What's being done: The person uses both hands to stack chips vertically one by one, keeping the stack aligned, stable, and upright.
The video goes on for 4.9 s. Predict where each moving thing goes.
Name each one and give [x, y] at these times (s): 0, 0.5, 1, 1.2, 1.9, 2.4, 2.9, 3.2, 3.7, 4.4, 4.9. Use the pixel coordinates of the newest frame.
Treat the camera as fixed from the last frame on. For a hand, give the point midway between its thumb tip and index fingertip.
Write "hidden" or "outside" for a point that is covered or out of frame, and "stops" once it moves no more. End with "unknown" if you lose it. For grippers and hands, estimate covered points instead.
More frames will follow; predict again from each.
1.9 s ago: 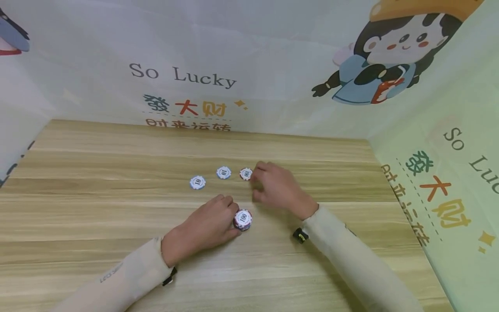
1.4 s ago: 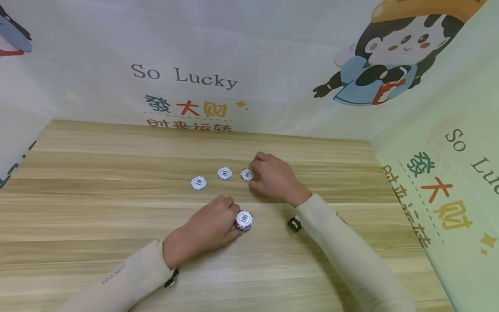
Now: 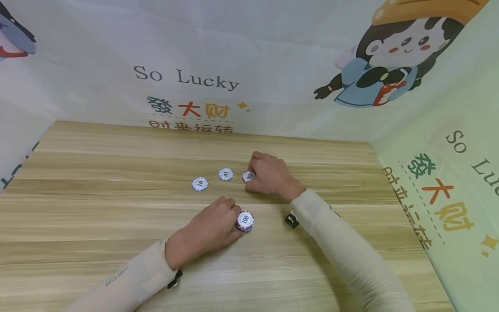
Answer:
white 100 poker chip: [249, 177] [251, 179] [254, 185] [255, 187] [258, 196] [260, 202] [263, 208] [264, 209] [259, 212] [247, 217] [246, 218]
right hand: [244, 178] [246, 180] [249, 185] [250, 187] [252, 195] [254, 201] [257, 205] [259, 206] [253, 208] [243, 214] [243, 215]

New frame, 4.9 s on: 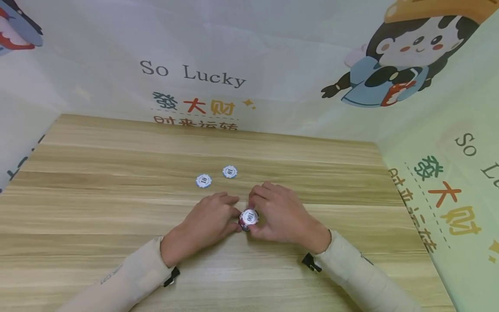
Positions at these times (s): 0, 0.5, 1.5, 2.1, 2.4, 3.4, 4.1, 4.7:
right hand: [247, 213] [246, 214] [244, 216] [246, 217] [249, 214] [248, 191] [237, 176] [223, 172]

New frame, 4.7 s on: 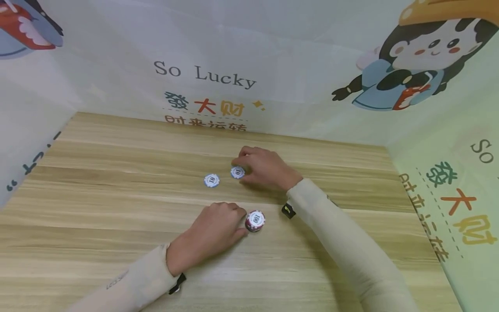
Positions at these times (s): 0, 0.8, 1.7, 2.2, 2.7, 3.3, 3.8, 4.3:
blue-edged white 10 poker chip: [238, 172] [241, 176] [251, 182] [255, 186] [257, 192] [258, 208] [257, 216] [257, 218]
right hand: [231, 172] [238, 176] [245, 182] [248, 186] [252, 191] [252, 206] [251, 214] [251, 215]

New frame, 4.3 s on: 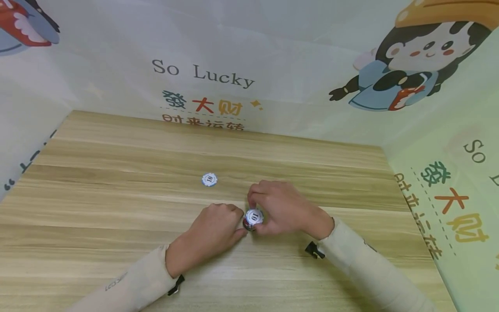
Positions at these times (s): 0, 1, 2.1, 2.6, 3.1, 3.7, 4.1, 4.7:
blue-edged white 10 poker chip: [209, 179] [209, 179] [209, 179] [210, 180] [211, 181] [211, 180] [211, 178] [223, 188]
left hand: [236, 222] [235, 222] [227, 209] [217, 189] [212, 179] [209, 177] [207, 178] [221, 186]

